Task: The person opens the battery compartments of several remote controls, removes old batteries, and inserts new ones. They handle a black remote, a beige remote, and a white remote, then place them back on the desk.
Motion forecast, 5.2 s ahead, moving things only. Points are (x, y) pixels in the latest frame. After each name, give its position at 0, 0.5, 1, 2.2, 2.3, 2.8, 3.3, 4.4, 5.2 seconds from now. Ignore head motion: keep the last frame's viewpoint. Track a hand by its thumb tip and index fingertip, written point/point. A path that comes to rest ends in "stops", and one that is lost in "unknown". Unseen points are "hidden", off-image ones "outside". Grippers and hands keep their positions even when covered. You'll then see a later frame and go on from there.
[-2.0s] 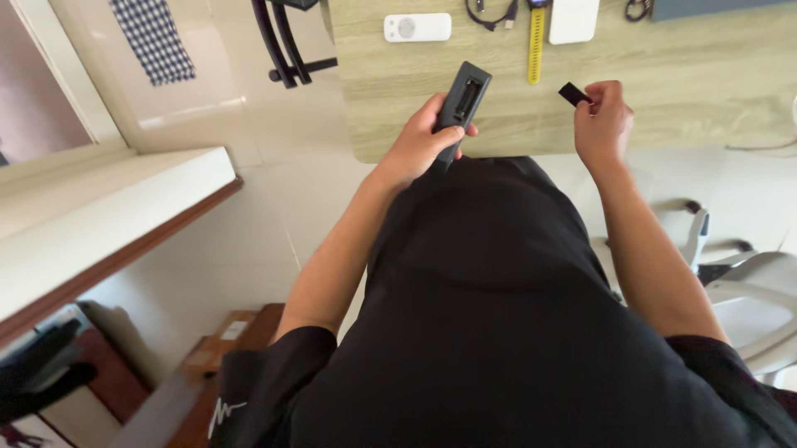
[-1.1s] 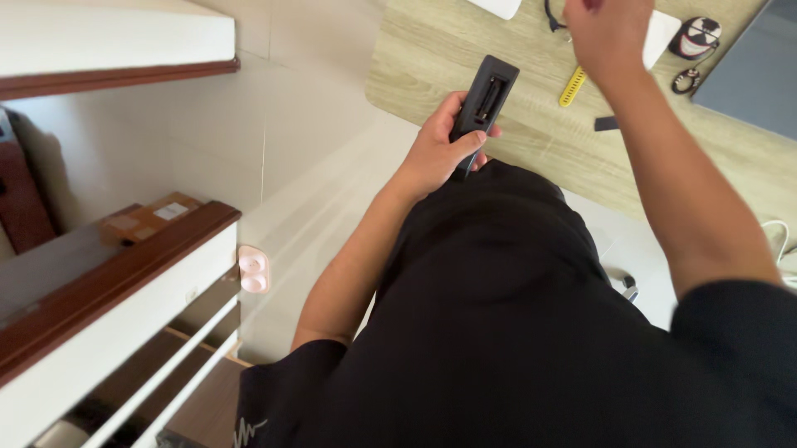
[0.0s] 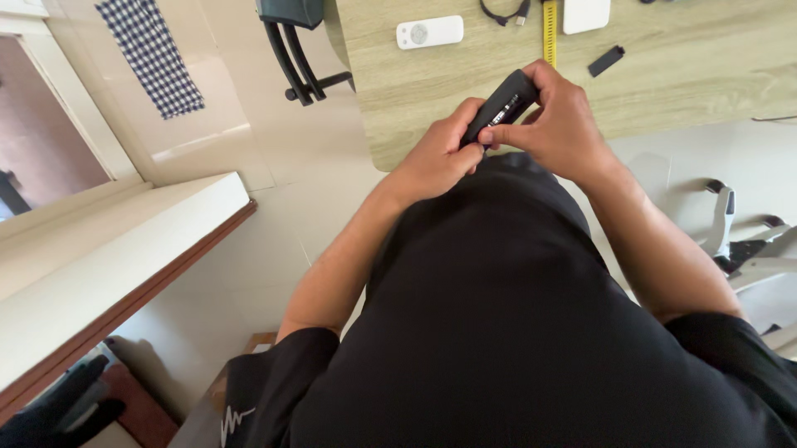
black remote control: (497, 115) (429, 113) (390, 105) (469, 141) (486, 141) (551, 122) (586, 104) (609, 93) (648, 83)
black battery cover: (606, 61) (606, 61) (606, 61) (606, 61) (606, 61) (615, 66) (604, 72) (653, 66) (609, 78)
black and silver battery: (502, 115) (436, 102) (397, 94) (480, 140) (494, 141) (548, 112) (579, 90) (597, 71) hidden
black and silver battery: hidden hidden hidden (489, 146) (501, 146) (555, 114) (587, 91) (606, 68) hidden
left hand: (479, 149)/(497, 118) (430, 116)/(437, 115) (401, 127)/(402, 102) (477, 156)/(469, 151) (487, 160)/(479, 152) (551, 126)/(545, 131) (571, 105)/(578, 104) (610, 70)/(606, 80) (619, 72)/(633, 73)
right hand: (484, 131)/(510, 97) outside unknown

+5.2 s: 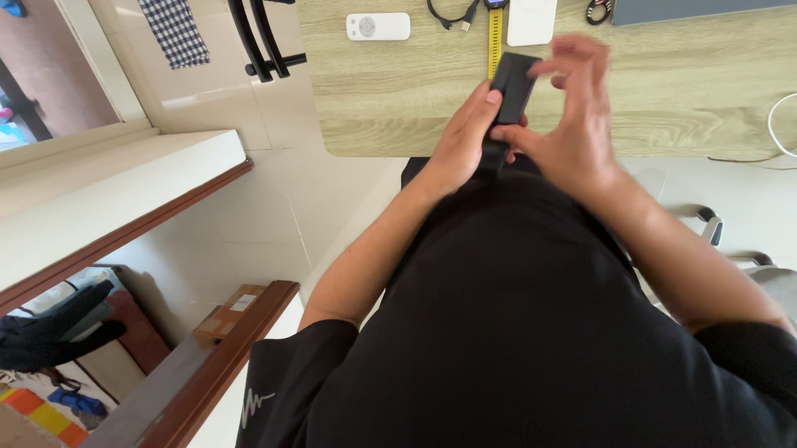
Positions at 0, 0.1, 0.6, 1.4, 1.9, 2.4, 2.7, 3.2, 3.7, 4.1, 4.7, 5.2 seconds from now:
black remote control: (506, 109) (511, 110) (483, 121) outside outside outside outside hidden hidden hidden hidden hidden
beige remote control: hidden hidden hidden outside outside outside outside (484, 126) (511, 115) (518, 118) (484, 110) (497, 123)
beige battery cover: hidden hidden hidden hidden hidden hidden outside (498, 109) (529, 102) (536, 104) (575, 97) (604, 74)
black and silver battery: hidden hidden hidden hidden hidden hidden hidden hidden hidden hidden (485, 97) (515, 108)
black and silver battery: hidden hidden hidden hidden hidden hidden hidden hidden hidden hidden (496, 99) (521, 108)
left hand: (491, 94)/(517, 96) (497, 98)/(523, 99) (472, 137)/(497, 106) (306, 123)/(278, 82) (323, 14)/outside outside (387, 15)/outside (456, 135)/(467, 124) (511, 147)/(506, 97) (516, 150)/(510, 99) (491, 136)/(490, 100) (496, 153)/(498, 96)
right hand: (501, 133)/(536, 75) (499, 137)/(554, 33) (516, 121)/(476, 109) outside outside (507, 155)/(511, 145) (490, 100)/(486, 82) (505, 99)/(526, 56) (520, 125)/(551, 90) (527, 126)/(562, 95) (582, 93)/(597, 82) (505, 124)/(522, 82)

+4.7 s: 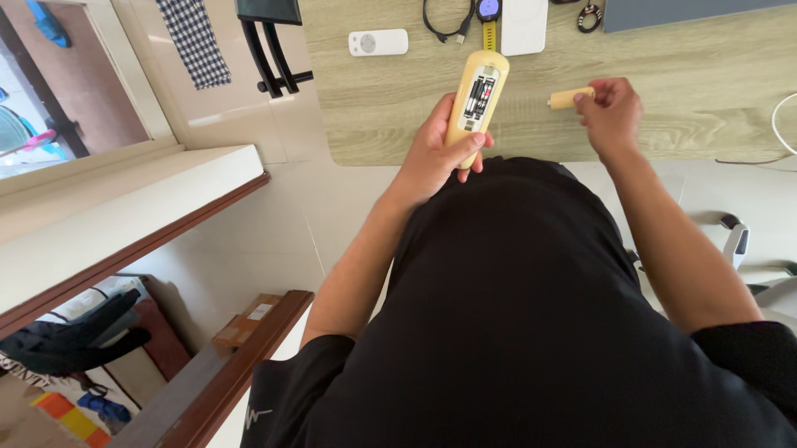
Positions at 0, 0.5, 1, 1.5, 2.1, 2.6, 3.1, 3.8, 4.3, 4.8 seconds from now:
beige remote control: (474, 109) (486, 122) (467, 145) (422, 140) (348, 128) (346, 96) (357, 100) (360, 103) (347, 90) (351, 96)
beige battery cover: (572, 98) (597, 73) stops
black and silver battery: (474, 97) (503, 107) (477, 139) hidden hidden hidden hidden hidden hidden hidden
black and silver battery: (484, 100) (509, 107) (483, 141) (427, 132) (354, 119) (360, 88) (370, 96) (367, 100) (350, 94) (349, 101)
left hand: (481, 134)/(480, 101) (487, 150)/(487, 97) (465, 167)/(473, 144) (428, 160)/(437, 144) (348, 154)/(356, 121) (361, 122)/(359, 89) (368, 130)/(363, 89) (367, 130)/(352, 84) (363, 111)/(351, 77) (364, 117)/(355, 83)
right hand: (579, 94)/(593, 83) (492, 122)/(505, 81) (474, 146)/(477, 117) (439, 147)/(420, 134) unknown

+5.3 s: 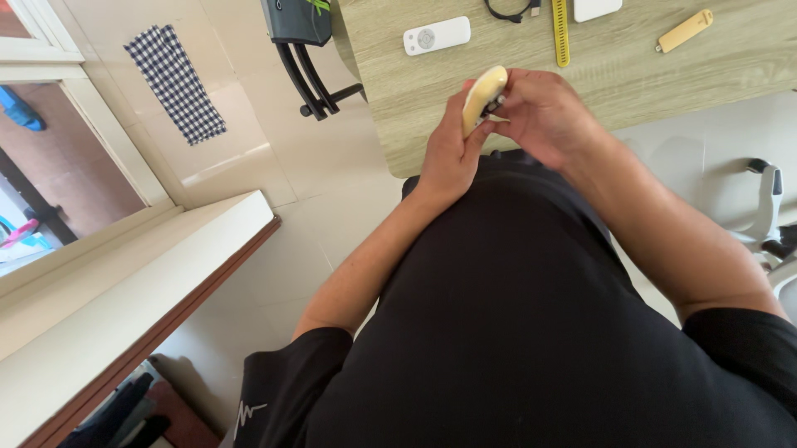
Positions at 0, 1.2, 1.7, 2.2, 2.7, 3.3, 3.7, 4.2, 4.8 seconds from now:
beige remote control: (481, 105) (428, 131) (481, 129) (535, 119) (590, 94) (630, 87) (634, 95) (604, 129) outside
beige battery cover: (685, 31) (685, 31) (685, 31) (682, 30) (705, 31) (705, 76) (687, 79) hidden hidden
black and silver battery: (493, 106) hidden hidden hidden hidden hidden hidden outside outside
left hand: (489, 121)/(477, 80) (413, 128)/(437, 126) (470, 121)/(486, 127) (522, 108)/(535, 120) (579, 86)/(593, 88) (644, 96)/(634, 89) (639, 119)/(634, 96) (577, 145)/(602, 106) (425, 128)/(395, 89)
right hand: (508, 92)/(480, 85) (502, 7)/outside (521, 88)/(514, 77) (663, 53)/(704, 25) (702, 47)/(696, 47) (686, 78)/(681, 66) (686, 70)/(689, 49) (622, 106)/(602, 115) outside

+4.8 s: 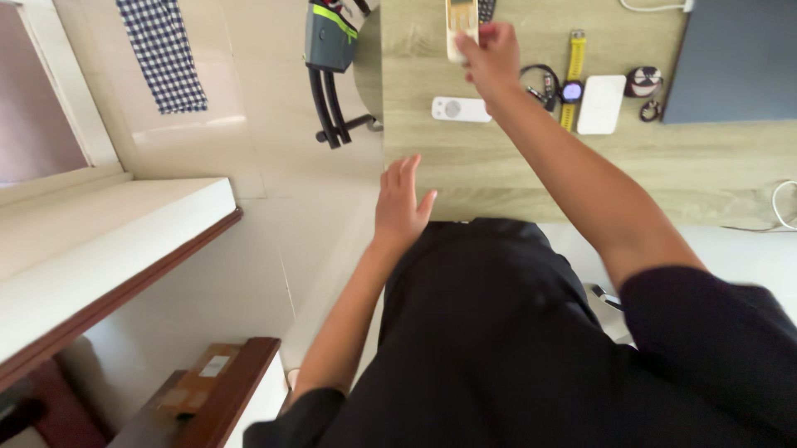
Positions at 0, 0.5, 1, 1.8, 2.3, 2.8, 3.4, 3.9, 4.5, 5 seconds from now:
beige remote control: (462, 22) (450, 14) (439, 33) hidden hidden hidden hidden hidden hidden hidden
white remote control: (462, 109) (462, 109) (462, 109) (504, 163) (580, 224) (616, 227) (542, 210) (461, 212) (426, 200) (457, 212)
white battery cover: hidden hidden hidden (516, 147) (586, 214) (621, 217) (592, 187) (516, 185) stops
black and silver battery: (536, 95) (536, 95) (536, 95) (536, 95) (536, 95) (536, 95) (536, 95) (536, 95) (504, 145) (465, 208)
left hand: (434, 194)/(416, 155) (398, 188)/(386, 159) (419, 165)/(414, 135) (485, 164)/(498, 163) (589, 233)/(578, 234) (629, 234)/(609, 238) (561, 227)/(546, 209) (471, 217)/(467, 206) (426, 219)/(438, 189) (457, 225)/(474, 204)
right hand: (459, 39)/(478, 35) (449, 15)/(459, 13) (463, 24)/(470, 40) (570, 182)/(565, 173) (592, 220)/(601, 213) (632, 224)/(639, 215) (608, 189)/(611, 178) (536, 154)/(543, 148) (551, 85)/(555, 90) (476, 205)/(482, 201)

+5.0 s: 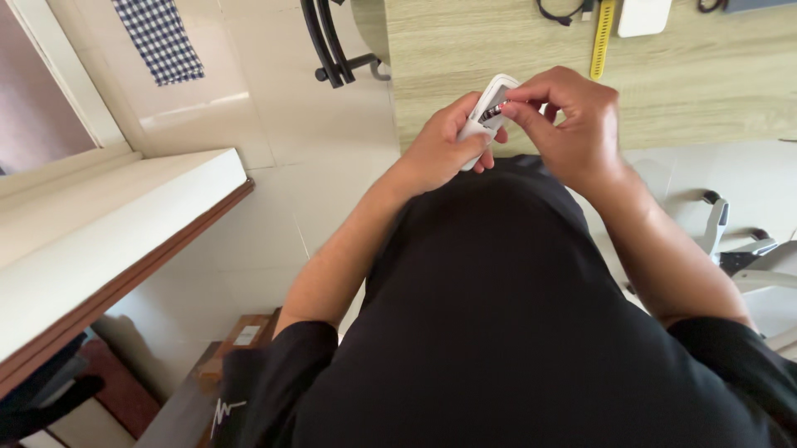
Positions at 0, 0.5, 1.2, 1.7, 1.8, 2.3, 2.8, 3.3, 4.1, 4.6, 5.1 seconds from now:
white remote control: (483, 121) (479, 135) (454, 131) (443, 114) (452, 105) (491, 110) (496, 124) (465, 123) (467, 117) (501, 120) (566, 125)
white battery cover: (542, 101) (542, 101) (542, 101) (542, 101) (542, 101) (540, 103) (537, 105) (534, 107) (554, 95) (531, 99) (575, 114)
black and silver battery: (493, 112) (492, 122) (459, 110) (444, 90) (452, 83) (496, 91) (504, 109) (465, 101) (477, 102) (503, 120) hidden
black and silver battery: hidden hidden hidden hidden (528, 33) (508, 97) (510, 113) (474, 103) (484, 106) (507, 124) hidden
left hand: (484, 137)/(503, 109) (489, 133)/(488, 141) (453, 117)/(465, 128) (434, 100)/(456, 101) (446, 97)/(463, 91) (484, 103)/(499, 108) (497, 121)/(499, 132) (466, 121)/(475, 114) (459, 124)/(470, 105) (516, 136)/(508, 120) (563, 144)/(552, 129)

